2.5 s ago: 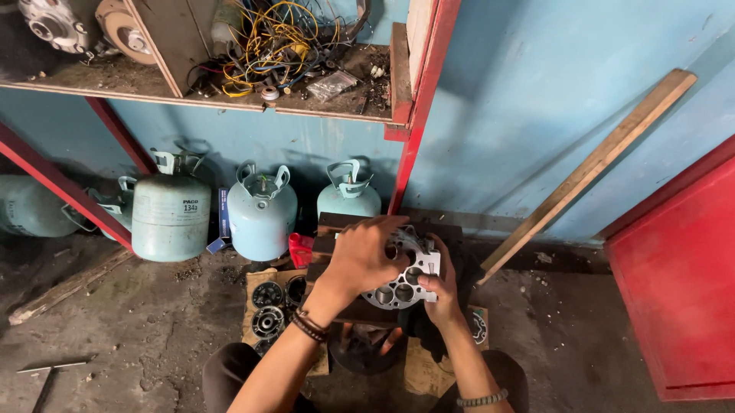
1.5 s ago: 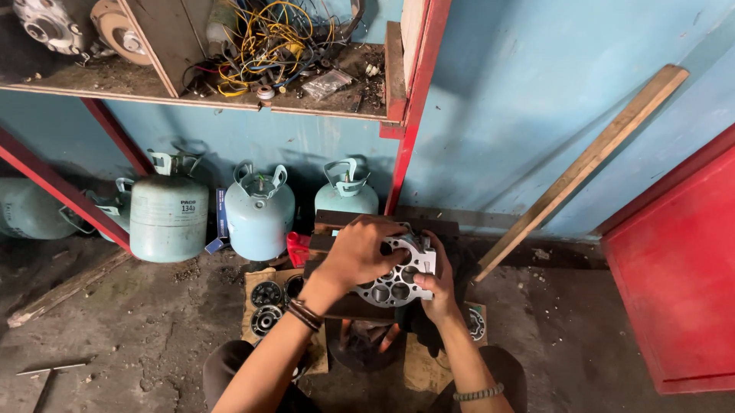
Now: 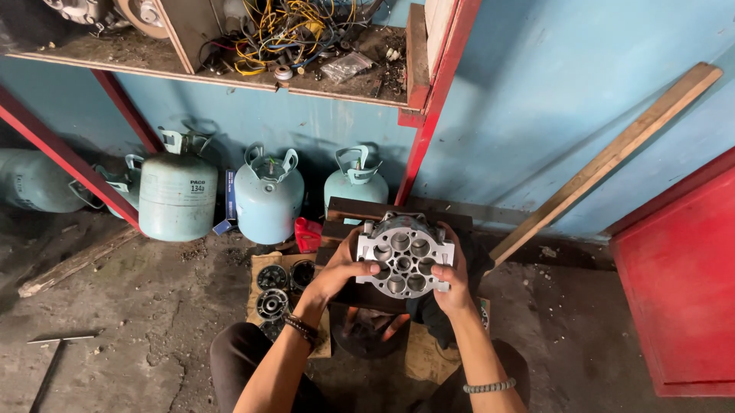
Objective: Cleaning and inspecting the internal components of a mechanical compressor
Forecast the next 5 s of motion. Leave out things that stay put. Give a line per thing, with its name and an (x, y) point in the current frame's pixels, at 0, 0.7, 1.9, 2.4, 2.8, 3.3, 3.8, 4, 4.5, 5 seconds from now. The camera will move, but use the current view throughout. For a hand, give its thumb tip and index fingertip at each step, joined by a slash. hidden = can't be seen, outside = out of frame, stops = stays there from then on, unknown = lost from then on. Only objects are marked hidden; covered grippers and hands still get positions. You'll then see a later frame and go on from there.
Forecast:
silver compressor cylinder block: (404, 259) (402, 263) (399, 264) (399, 261) (393, 260) (385, 250) stops
left hand: (381, 275)/(379, 232) (384, 258)/(386, 209) (368, 267)/(384, 217) (369, 256)/(383, 216) (364, 255)/(375, 215) (353, 244)/(365, 213) (354, 250)/(364, 214) (355, 251)/(364, 214) stops
right hand: (433, 272)/(441, 222) (432, 276)/(439, 224) (427, 284)/(435, 223) (428, 276)/(431, 218) (424, 271)/(429, 218) (411, 263)/(436, 222) (401, 270)/(413, 247) (403, 271)/(417, 250) (405, 271)/(436, 245) (377, 297)/(378, 271)

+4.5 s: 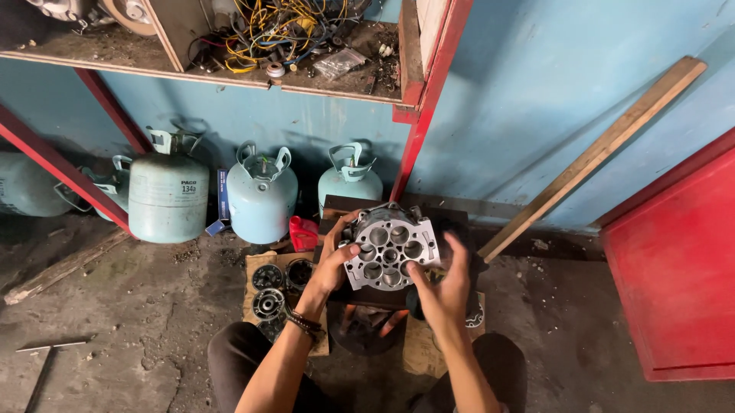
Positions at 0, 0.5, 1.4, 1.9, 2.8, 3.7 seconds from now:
right hand: (408, 266)/(438, 239) (379, 292)/(379, 267) (374, 290)/(376, 265) (355, 282)/(366, 255) (354, 280)/(366, 258) (440, 226)/(425, 218)

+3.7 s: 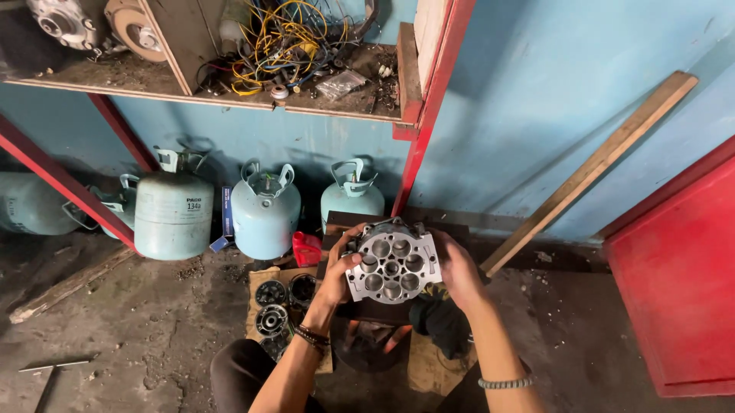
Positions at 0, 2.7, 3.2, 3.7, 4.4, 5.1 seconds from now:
silver compressor cylinder block: (392, 263) (429, 288) (426, 302) (428, 314) (385, 297) (387, 309)
left hand: (361, 259)/(369, 224) (401, 320)/(379, 234) (439, 367)/(392, 240) (441, 381)/(372, 250) (343, 309)/(374, 305) (342, 325)/(377, 312)

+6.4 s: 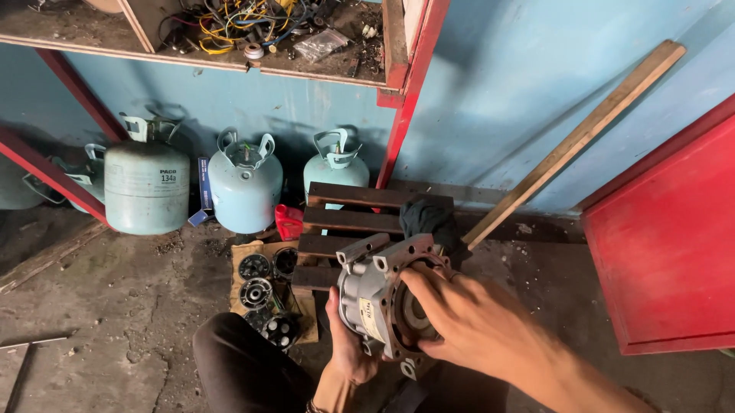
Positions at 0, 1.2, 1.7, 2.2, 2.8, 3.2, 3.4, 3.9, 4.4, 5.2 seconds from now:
silver compressor cylinder block: (390, 299) (398, 306) (400, 308) (403, 308) (404, 314) (407, 312) (406, 321) (402, 320) (400, 322) (402, 259)
left hand: (330, 288)/(389, 291) (341, 289)/(389, 290) (345, 287)/(400, 295) (348, 289)/(403, 295) (349, 292)/(402, 299) (347, 293)/(406, 294) (348, 298)/(402, 291) (341, 298)/(389, 290) (331, 304)/(382, 288) (424, 300)/(350, 250)
right hand: (422, 344)/(409, 270) (434, 353)/(408, 295) (425, 324)/(400, 318) (421, 333)/(403, 311) (456, 341)/(408, 317) (433, 362)/(440, 280) (427, 372)/(433, 289) (423, 370)/(432, 289) (417, 375)/(420, 293) (440, 314)/(452, 278)

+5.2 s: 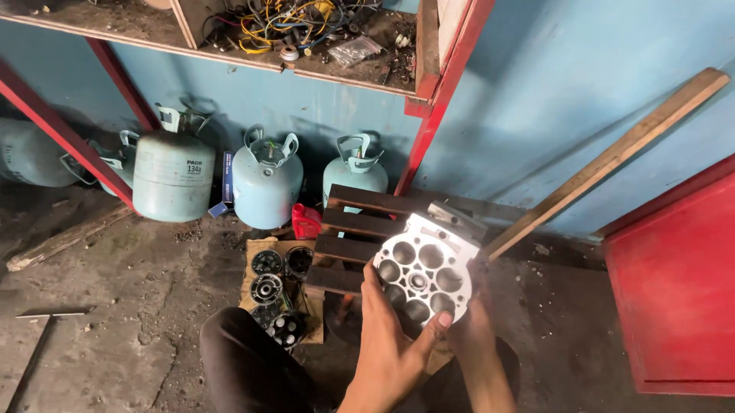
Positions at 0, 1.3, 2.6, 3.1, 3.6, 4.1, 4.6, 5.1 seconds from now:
silver compressor cylinder block: (423, 273) (423, 260) (426, 259) (430, 257) (423, 267) (423, 262) stops
left hand: (448, 318)/(376, 260) (422, 299)/(391, 239) (423, 284)/(394, 250) (457, 281)/(407, 228) (447, 290)/(402, 256) (443, 282)/(402, 253) (418, 273)/(400, 225) (398, 258)/(401, 222)
right hand: (454, 333)/(469, 297) (459, 331)/(462, 305) (460, 283)/(457, 265) (433, 241)/(430, 226) (455, 262)/(438, 247) (459, 263)/(436, 249) (467, 269)/(447, 257) (482, 276)/(462, 263)

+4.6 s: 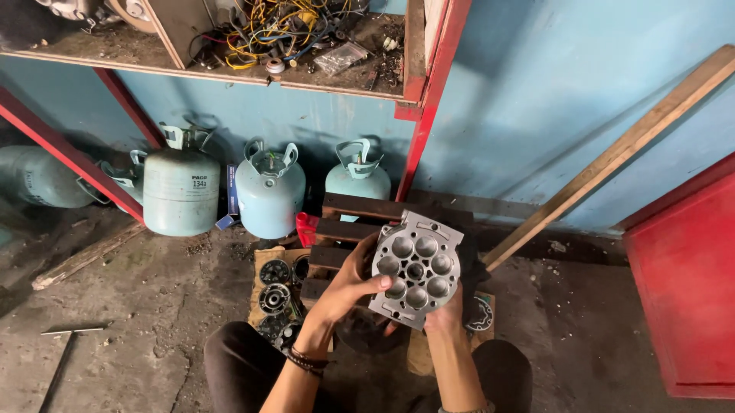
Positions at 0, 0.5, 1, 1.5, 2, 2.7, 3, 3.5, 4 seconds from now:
left hand: (398, 286)/(385, 233) (379, 270)/(388, 230) (396, 284)/(394, 235) (390, 269)/(360, 224) (403, 294)/(363, 236) (384, 287)/(393, 246) (391, 294)/(394, 240) (391, 295)/(392, 241) (391, 279)/(373, 229)
right hand: (465, 273)/(444, 261) (481, 280)/(460, 267) (461, 265)/(438, 250) (457, 262)/(433, 246) (449, 258)/(424, 243) (452, 262)/(434, 250) (464, 273)/(448, 262) (465, 277)/(453, 268) (447, 267)/(437, 257)

